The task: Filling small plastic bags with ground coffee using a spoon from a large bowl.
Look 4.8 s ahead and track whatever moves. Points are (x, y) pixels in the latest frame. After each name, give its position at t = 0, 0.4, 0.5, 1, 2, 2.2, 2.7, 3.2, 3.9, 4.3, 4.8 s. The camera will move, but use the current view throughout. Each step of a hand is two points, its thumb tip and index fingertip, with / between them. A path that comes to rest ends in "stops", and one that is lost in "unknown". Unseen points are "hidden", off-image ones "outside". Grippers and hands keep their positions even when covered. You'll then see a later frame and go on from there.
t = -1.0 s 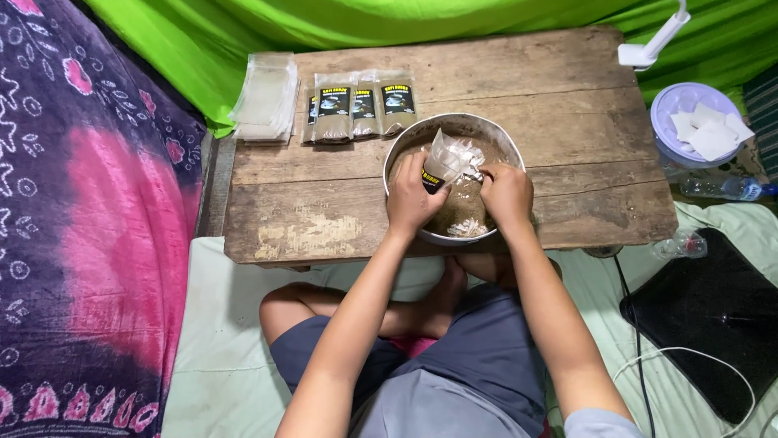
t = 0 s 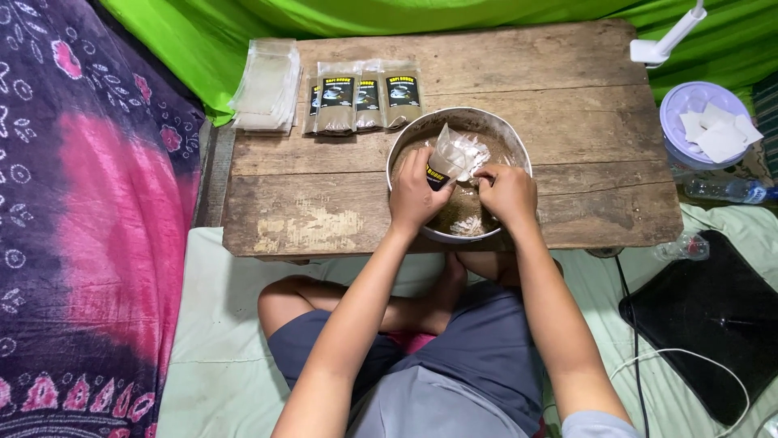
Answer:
metal spoon: (473, 176) (480, 168) (487, 166) (477, 143) (467, 180) (467, 179) (466, 191) (468, 192) (466, 186) (465, 179) (465, 176)
right hand: (486, 185)/(478, 180) (497, 166)/(488, 158) (504, 160)/(495, 152) (502, 148)/(486, 145) (481, 189)/(472, 186) (482, 189)/(472, 185) (478, 195)/(472, 193) (472, 196)/(466, 191) (474, 192)/(466, 191) (482, 187)/(468, 183) (486, 184)/(469, 178)

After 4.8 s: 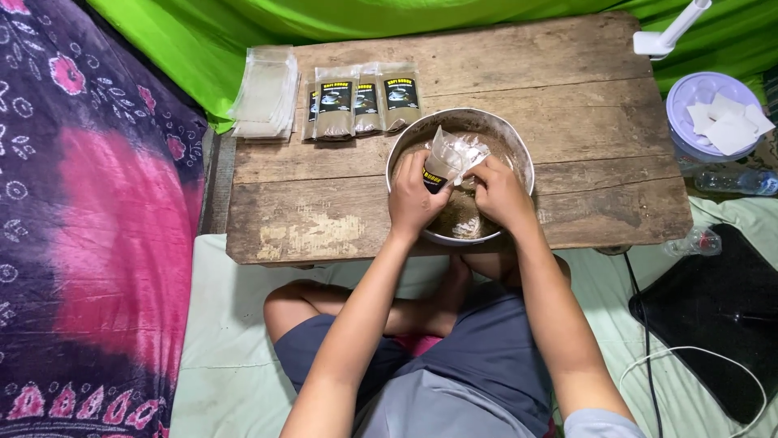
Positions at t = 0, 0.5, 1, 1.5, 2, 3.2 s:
metal spoon: (463, 178) (486, 157) (472, 152) (484, 177) (480, 177) (467, 189)
right hand: (484, 185)/(467, 179) (509, 157)/(497, 152) (494, 157)/(477, 153) (493, 176)/(487, 166) (489, 184)/(482, 176) (488, 186)/(479, 185)

